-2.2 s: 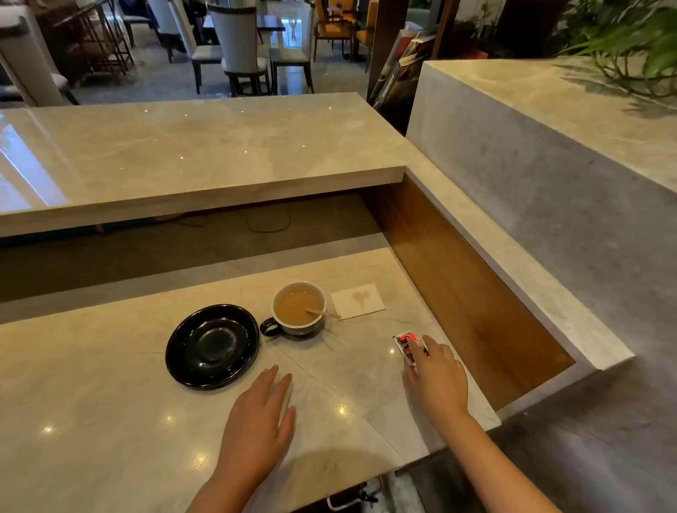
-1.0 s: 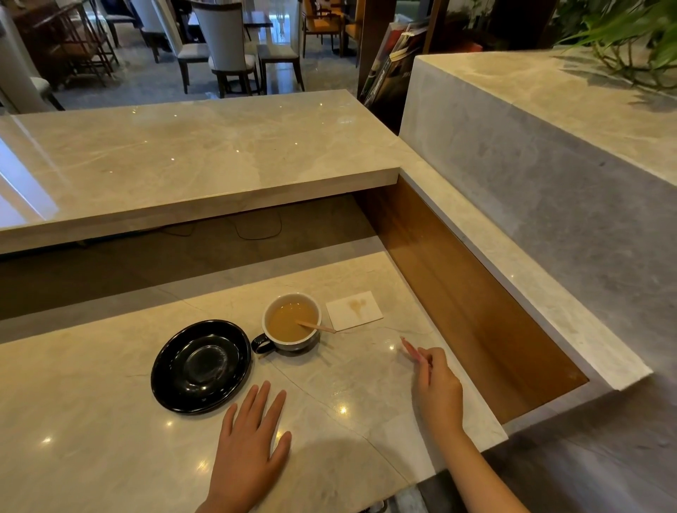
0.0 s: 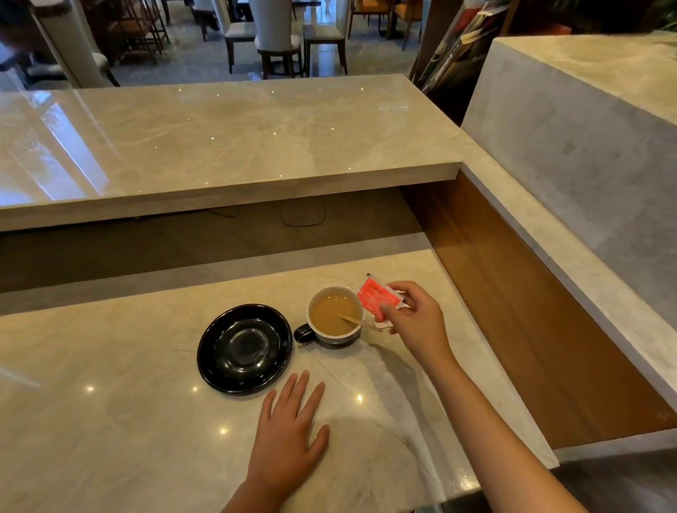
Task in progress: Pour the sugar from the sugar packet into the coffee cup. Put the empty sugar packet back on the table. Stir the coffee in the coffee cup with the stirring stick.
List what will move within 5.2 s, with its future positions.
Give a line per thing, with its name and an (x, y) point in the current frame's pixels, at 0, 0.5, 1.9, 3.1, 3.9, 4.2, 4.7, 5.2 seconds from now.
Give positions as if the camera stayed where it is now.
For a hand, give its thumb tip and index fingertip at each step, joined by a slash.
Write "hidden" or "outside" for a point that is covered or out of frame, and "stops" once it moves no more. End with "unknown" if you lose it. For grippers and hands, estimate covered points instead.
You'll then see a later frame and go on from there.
red sugar packet: (379, 298) (352, 291) (450, 341) (455, 348) stops
wooden stirring stick: (359, 322) (359, 322) (359, 322) (359, 322) (359, 322) (361, 316) (351, 307) (364, 316)
right hand: (379, 303)/(383, 286) (351, 293)/(355, 281) (462, 350)/(459, 345) (444, 367)/(447, 362) (375, 335)/(385, 319) (371, 319)/(372, 323) (362, 292)/(356, 290) (382, 312)/(373, 313)

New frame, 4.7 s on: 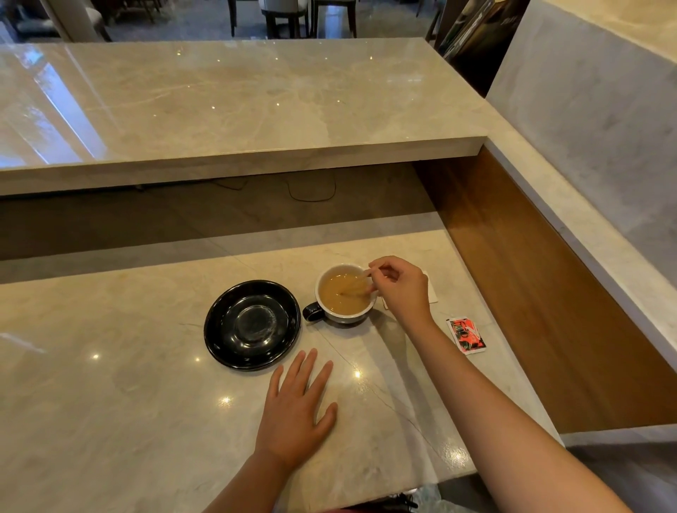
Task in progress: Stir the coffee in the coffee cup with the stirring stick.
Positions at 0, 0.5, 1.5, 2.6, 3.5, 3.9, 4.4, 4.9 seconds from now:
wooden stirring stick: (362, 287) (375, 296) (370, 301) (370, 301) (372, 300) (360, 289) (375, 294) (386, 295)
right hand: (375, 271)/(369, 269) (395, 293)/(386, 293) (385, 292)/(378, 294) (387, 292)/(378, 294) (389, 292)/(381, 294) (383, 287)/(373, 283) (390, 293)/(385, 292) (418, 290)/(408, 289)

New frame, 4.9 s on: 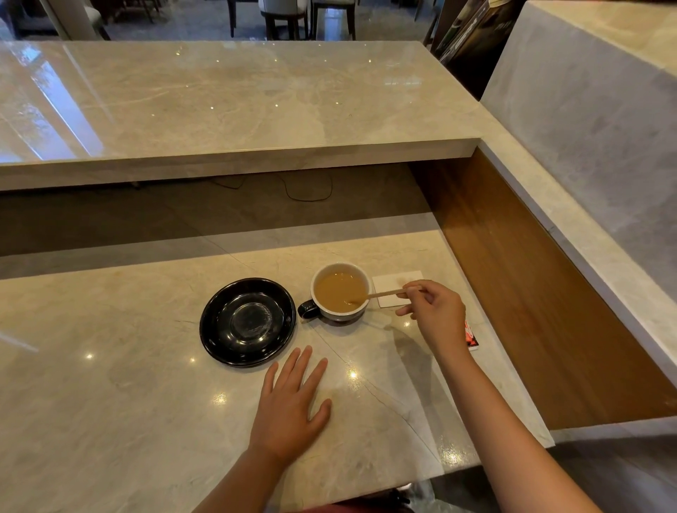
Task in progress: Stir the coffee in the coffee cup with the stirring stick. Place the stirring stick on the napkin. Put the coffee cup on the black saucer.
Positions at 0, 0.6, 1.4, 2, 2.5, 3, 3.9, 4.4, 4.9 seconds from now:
wooden stirring stick: (381, 294) (424, 281) (410, 306) (407, 310) stops
black and white coffee cup: (341, 292) (341, 292) (341, 292) (341, 292) (341, 292) (336, 294) (257, 300) (237, 306) (240, 306)
right hand: (412, 289)/(402, 288) (466, 285)/(457, 282) (429, 343)/(424, 327) (415, 351)/(418, 340) (337, 322)/(339, 266) (335, 325)/(316, 265) (246, 332)/(239, 272) (227, 338)/(221, 281) (230, 341)/(225, 278)

